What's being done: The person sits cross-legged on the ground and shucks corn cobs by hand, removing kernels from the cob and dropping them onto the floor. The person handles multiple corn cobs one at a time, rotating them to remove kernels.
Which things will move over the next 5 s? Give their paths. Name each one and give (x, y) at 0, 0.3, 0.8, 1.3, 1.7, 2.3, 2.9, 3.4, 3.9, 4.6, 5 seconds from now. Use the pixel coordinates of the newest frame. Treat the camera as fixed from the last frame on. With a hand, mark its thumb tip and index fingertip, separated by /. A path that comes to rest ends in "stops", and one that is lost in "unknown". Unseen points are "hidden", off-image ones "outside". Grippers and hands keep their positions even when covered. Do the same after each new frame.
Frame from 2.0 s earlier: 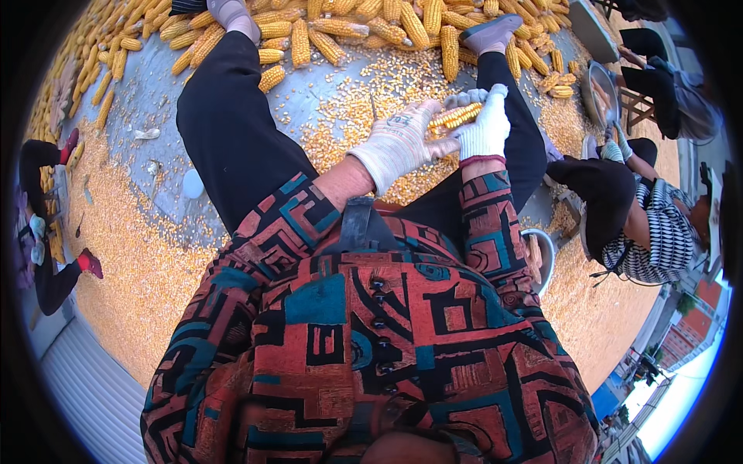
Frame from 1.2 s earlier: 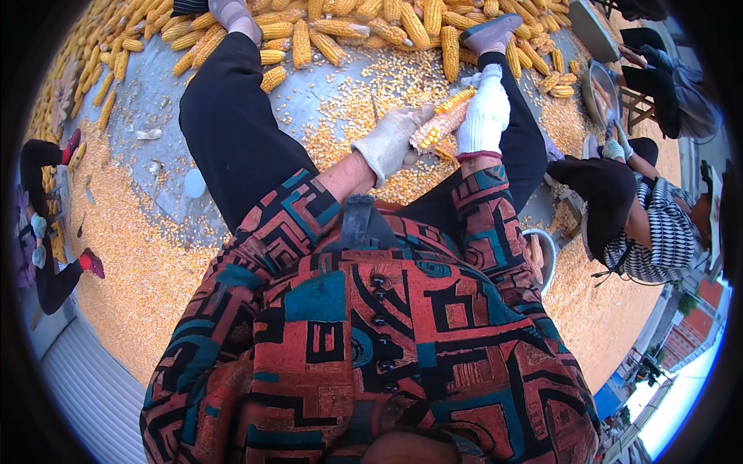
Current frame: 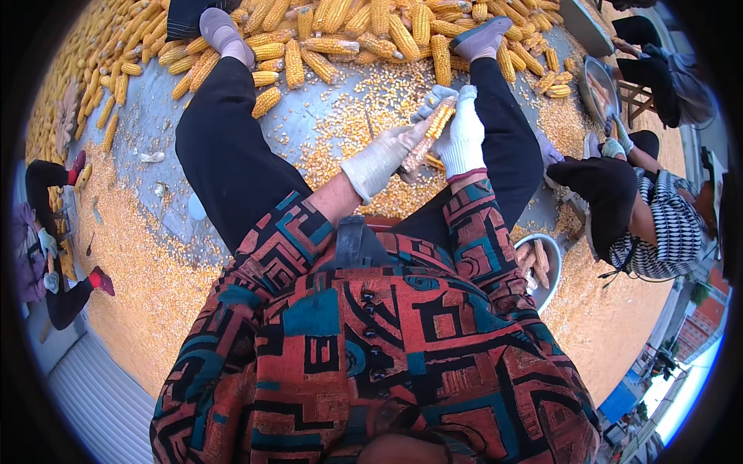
corn cob shelled to a bare pink core: (430, 133) (419, 130) (416, 136) (411, 135) (408, 129) (498, 129) (541, 255) stops
yellow corn cob with stripped rows: (434, 161) (434, 161) (434, 161) (434, 161) (434, 161) (434, 161) (434, 161) (404, 151) (407, 147) (413, 135) (438, 106)
left hand: (421, 124)/(431, 143) (426, 127)/(425, 132) (414, 121)/(422, 143) (411, 122)/(414, 128) (403, 118)/(414, 135) (403, 123)/(410, 148) (398, 124)/(402, 143) (397, 128)/(403, 145) (400, 134)/(407, 150) (395, 81)/(381, 78) (396, 30)/(423, 43)
right hand: (474, 86)/(438, 92) (453, 89)/(422, 95) (448, 93)/(430, 111) (421, 95)/(420, 107) (433, 108)/(437, 106) (543, 119)/(530, 116) (563, 193)/(564, 195) (412, 154)/(415, 152) (401, 136)/(415, 130) (422, 135)/(411, 128) (423, 135)/(435, 97)

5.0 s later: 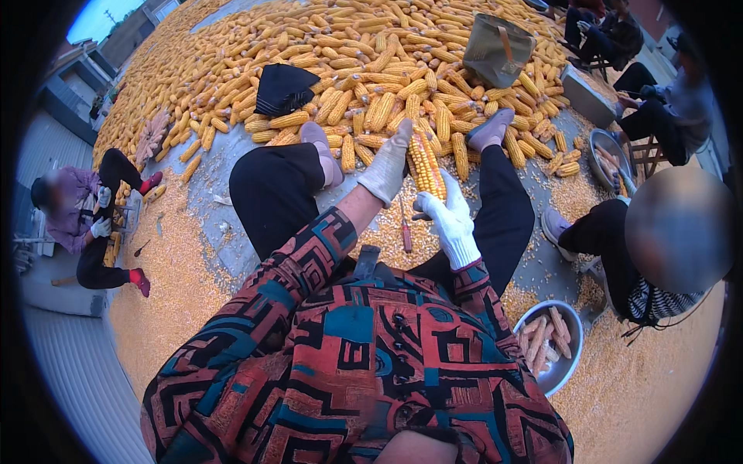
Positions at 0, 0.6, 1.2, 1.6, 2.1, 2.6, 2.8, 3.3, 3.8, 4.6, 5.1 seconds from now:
yellow corn cob with stripped rows: (424, 166) (431, 177) (433, 94) (419, 71) (430, 70) (427, 92) (426, 91) (425, 103) (421, 80) (425, 83) (426, 90)
left hand: (402, 122)/(425, 132) (418, 134)/(435, 141) (423, 52)/(440, 67) (422, 45)/(415, 63) (409, 52)/(416, 68) (418, 71)/(419, 88) (416, 69)/(418, 84) (418, 86)/(416, 96) (411, 66)/(411, 95) (415, 73)/(417, 88) (408, 85)/(416, 92)
right hand: (423, 194)/(436, 172) (447, 198)/(443, 181) (450, 128)/(448, 119) (423, 106)/(443, 99) (461, 95)/(437, 116) (433, 122)/(437, 123) (430, 130)/(446, 109) (430, 136)/(450, 111) (436, 124)/(451, 83) (427, 129)/(439, 107) (433, 133)/(444, 110)

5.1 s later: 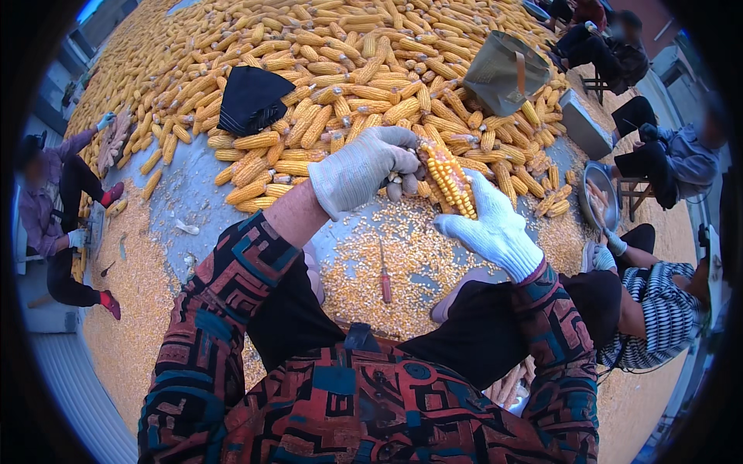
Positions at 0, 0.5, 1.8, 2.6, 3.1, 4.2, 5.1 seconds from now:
yellow corn cob with stripped rows: (449, 183) (454, 191) (449, 190) (448, 183) (439, 194) (459, 196) (457, 177)
left hand: (419, 156)/(426, 163) (436, 141)/(432, 160) (440, 151)/(431, 166) (415, 128)/(416, 140) (422, 159)/(422, 171) (436, 126)/(433, 138) (458, 77)/(468, 117)
right hand: (441, 220)/(453, 177) (441, 224)/(449, 191) (442, 219)/(458, 174) (456, 214)/(470, 163) (457, 215)/(457, 160) (462, 210)/(441, 186) (476, 153)/(463, 147)

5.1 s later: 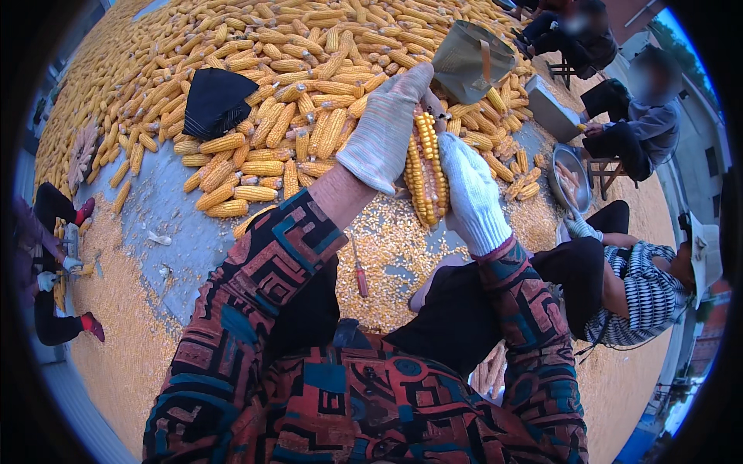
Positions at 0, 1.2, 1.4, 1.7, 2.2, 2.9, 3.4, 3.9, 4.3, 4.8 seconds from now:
yellow corn cob with stripped rows: (426, 168) (428, 173) (430, 175) (433, 175) (425, 180) (421, 169) (411, 145) (417, 145) (406, 139) (405, 141)
left hand: (425, 69)/(435, 108) (447, 81)/(453, 117) (443, 78)/(446, 116) (437, 80)/(441, 118) (429, 78)/(439, 106) (412, 61)/(423, 91) (390, 47)/(399, 81) (384, 42)/(394, 74) (372, 37)/(378, 70) (371, 39)/(376, 70)
right hand: (445, 143)/(431, 138) (449, 128)/(432, 124) (440, 136)/(428, 129) (445, 130)/(430, 126) (430, 128)/(422, 126) (426, 135)/(420, 138) (435, 137)/(422, 137) (445, 127)/(429, 134) (430, 145)/(419, 153) (431, 138)/(417, 157)

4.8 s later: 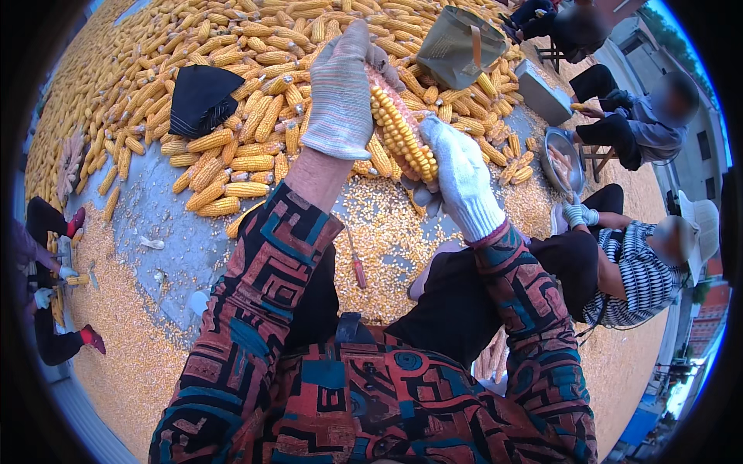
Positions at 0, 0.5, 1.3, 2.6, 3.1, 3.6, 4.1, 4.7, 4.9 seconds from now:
yellow corn cob with stripped rows: (402, 128) (393, 116) (399, 122) (473, 163) (480, 171) (474, 177) (469, 174) (453, 175) (454, 171)
left hand: (364, 24)/(370, 56) (344, 15)/(356, 50) (392, 39)/(397, 58) (480, 134)/(472, 148) (480, 152)/(474, 154) (486, 157)/(471, 162) (473, 145)/(467, 153) (475, 127)/(474, 133) (468, 119)/(474, 134)
right hand: (429, 124)/(414, 144) (441, 127)/(425, 130) (414, 139)/(414, 126) (521, 107)/(493, 112) (533, 110)/(512, 120) (525, 110)/(494, 117) (524, 114)/(490, 122) (482, 114)/(466, 112) (464, 122)/(466, 110)

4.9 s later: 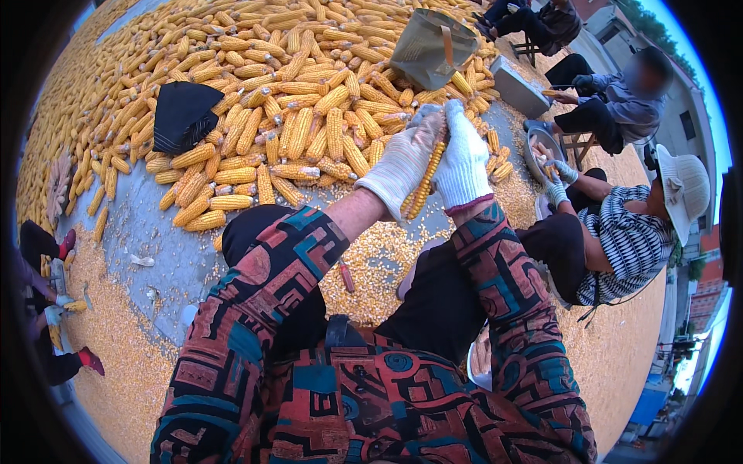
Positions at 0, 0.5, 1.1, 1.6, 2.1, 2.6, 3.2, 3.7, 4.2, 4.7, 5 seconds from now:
yellow corn cob with stripped rows: (426, 169) (412, 171) (415, 155) (385, 182) (399, 142) (410, 145) (408, 149) (426, 159) (417, 167) (419, 160) (435, 160)
left hand: (434, 116)/(444, 131) (408, 115)/(419, 136) (399, 111)/(420, 111) (375, 127)/(399, 137) (385, 114)/(400, 116) (402, 119)/(408, 110) (383, 116)/(398, 116) (415, 132)/(426, 139) (443, 127)/(442, 138) (410, 111)/(415, 134) (430, 130)/(434, 138)
right hand: (433, 120)/(434, 108) (415, 104)/(410, 112) (428, 91)/(422, 100) (386, 101)/(390, 116) (459, 81)/(448, 92) (449, 82)/(435, 97) (452, 78)/(441, 93) (490, 87)/(460, 107) (462, 93)/(423, 104) (476, 93)/(446, 97) (499, 93)/(467, 107)

